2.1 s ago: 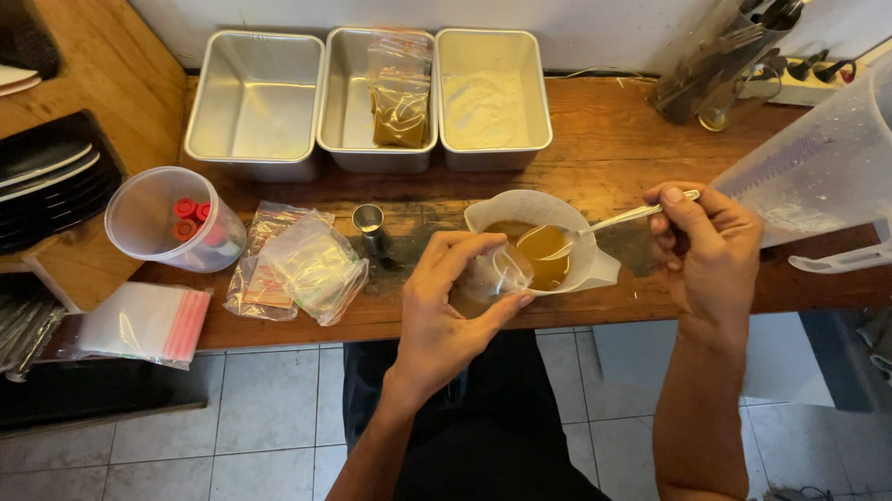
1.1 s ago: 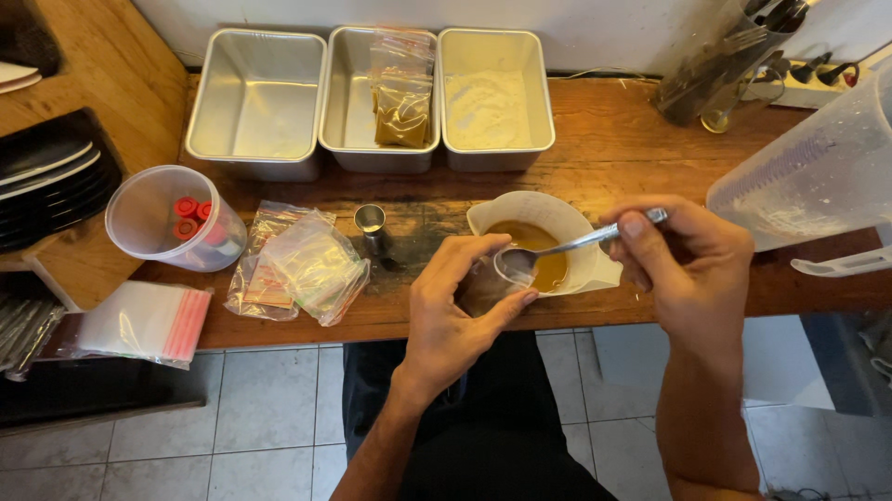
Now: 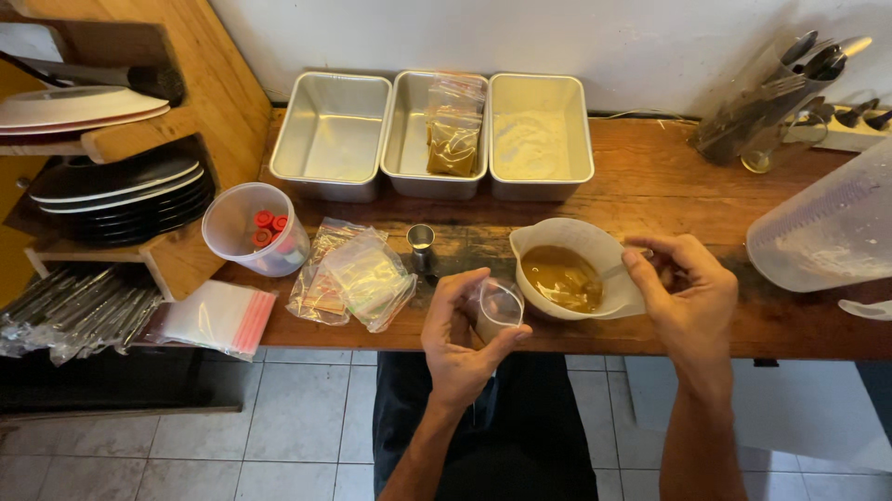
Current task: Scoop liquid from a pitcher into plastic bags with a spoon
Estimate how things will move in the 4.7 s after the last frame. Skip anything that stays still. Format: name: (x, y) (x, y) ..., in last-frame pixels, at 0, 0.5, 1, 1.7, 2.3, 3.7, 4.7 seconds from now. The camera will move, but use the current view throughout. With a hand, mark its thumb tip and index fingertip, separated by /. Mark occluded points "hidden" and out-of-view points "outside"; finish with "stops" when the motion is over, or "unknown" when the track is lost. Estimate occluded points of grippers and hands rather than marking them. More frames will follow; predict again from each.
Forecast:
small clear zip bag: (495, 309) (502, 344) (513, 360) (507, 346) (446, 133) (452, 141) (452, 141)
small clear zip bag: hidden hidden hidden hidden hidden (359, 288) (416, 364)
left hand: (526, 330)/(484, 275) (538, 357)/(481, 304) (493, 351)/(492, 352) (498, 383)/(481, 317) (412, 279)/(398, 265) (370, 305)/(367, 308) (364, 358)/(361, 289)
right hand: (627, 255)/(627, 240) (526, 359)/(530, 353) (533, 359)/(533, 361) (537, 317)/(531, 321) (458, 109)/(454, 116) (385, 308)/(396, 315) (450, 344)/(441, 338)

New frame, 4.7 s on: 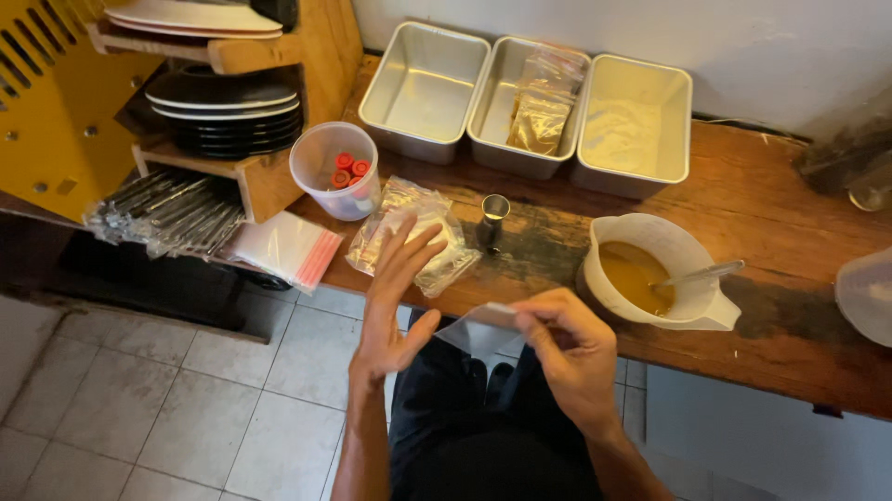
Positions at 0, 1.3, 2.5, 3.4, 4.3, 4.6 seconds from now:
small clear zip bag: (481, 330) (502, 341) (533, 355) (531, 362) (589, 301) (595, 296)
left hand: (441, 312)/(445, 244) (508, 347)/(497, 348) (556, 382)/(550, 320) (562, 384)/(564, 346) (620, 334)/(605, 260) (628, 324)/(607, 266)
right hand: (518, 318)/(511, 310) (505, 353)/(511, 356) (548, 352)/(570, 340) (552, 392)/(538, 361) (751, 266)/(743, 252) (755, 272)/(741, 264)

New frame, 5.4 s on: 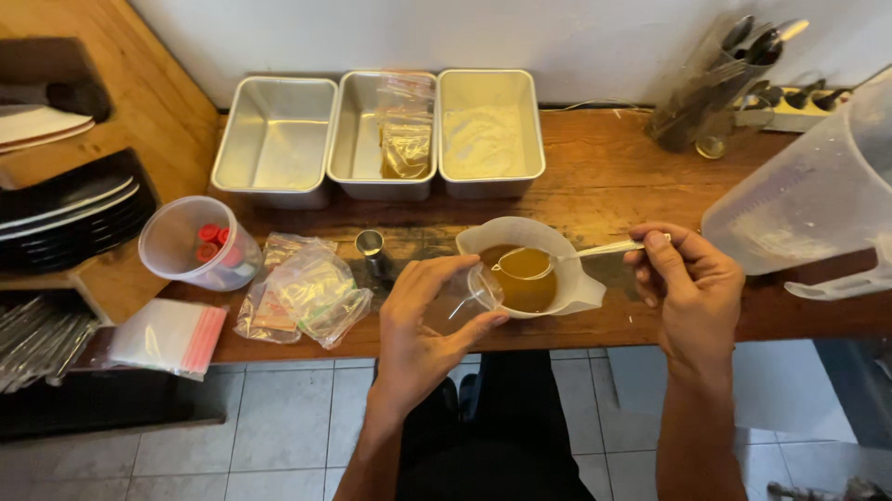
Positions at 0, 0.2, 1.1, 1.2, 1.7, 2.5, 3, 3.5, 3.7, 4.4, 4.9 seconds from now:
metal spoon: (578, 253) (599, 248) (524, 274) (525, 289) (566, 247) (559, 257) (561, 257) (577, 252) (584, 250) (587, 248) (544, 265)
right hand: (652, 237)/(634, 234) (679, 225)/(661, 221) (579, 268)/(558, 274) (576, 287)/(553, 297) (626, 227)/(611, 226) (587, 236)/(576, 235) (620, 232)/(605, 228) (643, 230)/(627, 229) (652, 226)/(637, 224) (663, 212)/(646, 212) (592, 247)/(578, 243)

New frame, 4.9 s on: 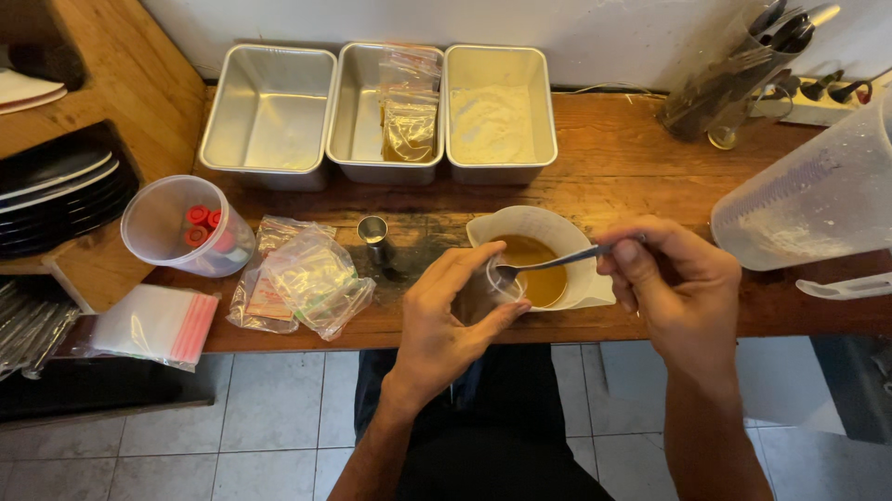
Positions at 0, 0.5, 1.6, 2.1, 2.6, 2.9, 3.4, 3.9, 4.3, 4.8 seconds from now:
metal spoon: (566, 259) (610, 238) (569, 252) (607, 240) (612, 236) (594, 233) (570, 243) (607, 238) (574, 251) (576, 249)
small clear zip bag: (491, 288) (470, 286) (486, 288) (490, 288) (495, 285) (500, 280) (500, 274) (491, 278) (478, 287) (473, 329)
left hand: (527, 305)/(504, 247) (508, 302)/(481, 241) (526, 306)/(500, 245) (524, 305)/(503, 246) (532, 302)/(509, 245) (535, 298)/(511, 243) (534, 287)/(514, 234) (525, 292)/(502, 236) (487, 308)/(487, 234) (445, 336)/(502, 259)
right hand: (617, 241)/(602, 236) (698, 218)/(679, 216) (632, 226)/(617, 221) (683, 214)/(670, 213) (693, 202)/(677, 202) (669, 196)/(651, 197) (629, 221)/(612, 212) (714, 224)/(695, 228) (620, 236)/(608, 227) (611, 249)/(623, 216)

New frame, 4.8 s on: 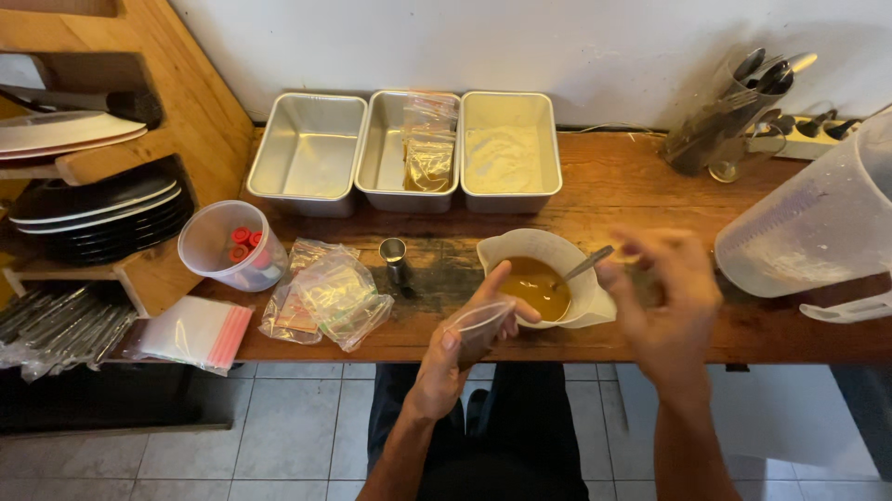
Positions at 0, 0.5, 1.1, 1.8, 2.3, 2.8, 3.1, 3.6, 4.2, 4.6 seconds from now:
small clear zip bag: (478, 330) (483, 345) (485, 340) (484, 342) (491, 350) (488, 229) (421, 141) (430, 153) stops
left hand: (452, 332)/(506, 270) (467, 358)/(510, 296) (482, 340)/(479, 333) (489, 343)/(487, 332) (486, 342)/(489, 342) (426, 302)/(432, 283) (439, 293)/(440, 283) (444, 287)/(445, 285) (446, 289)/(442, 283) (372, 337)/(355, 330)
right hand: (604, 263)/(614, 233) (514, 338)/(519, 331) (502, 347)/(502, 328) (497, 335)/(497, 329) (490, 342)/(497, 337) (503, 205)/(503, 206) (435, 129)/(436, 124) (429, 154)/(432, 147) (441, 145)/(425, 113) (450, 386)/(429, 368)

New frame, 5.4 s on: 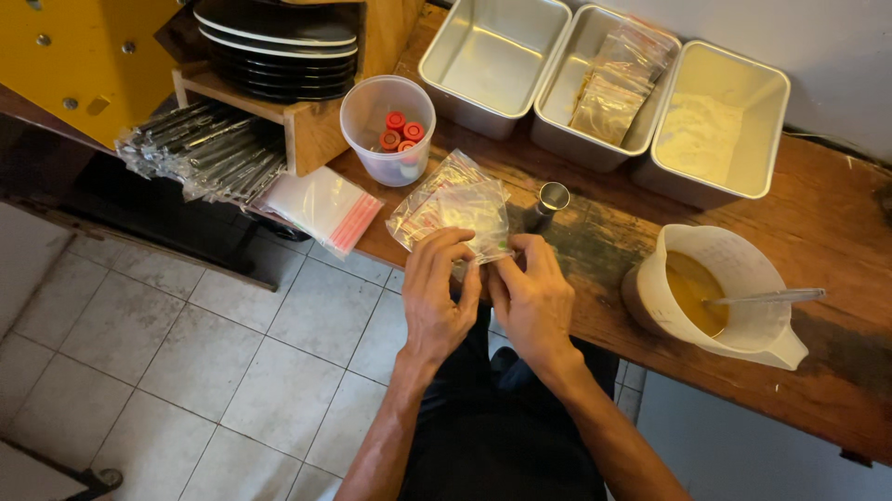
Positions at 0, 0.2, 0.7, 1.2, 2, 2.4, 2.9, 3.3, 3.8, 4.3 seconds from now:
small clear zip bag: (471, 230) (473, 238) (492, 250) (527, 292) (720, 365) (758, 322) (732, 308) (725, 303) (737, 336) (725, 350)
left hand: (475, 256)/(474, 257) (482, 263)/(475, 258) (488, 265)/(488, 252) (495, 264)/(485, 235) (707, 363)/(693, 334) (752, 346)/(753, 349) (740, 365)/(752, 360) (744, 347)/(735, 349) (782, 419)/(801, 342) (755, 382)/(754, 315)
right hand: (493, 262)/(496, 267) (491, 261)/(494, 265) (504, 275)/(506, 277) (561, 305)/(561, 287) (715, 376)/(726, 392) (722, 351)/(740, 354) (734, 364)/(744, 355) (764, 342)/(775, 343) (770, 348)/(749, 329) (740, 396)/(744, 369)

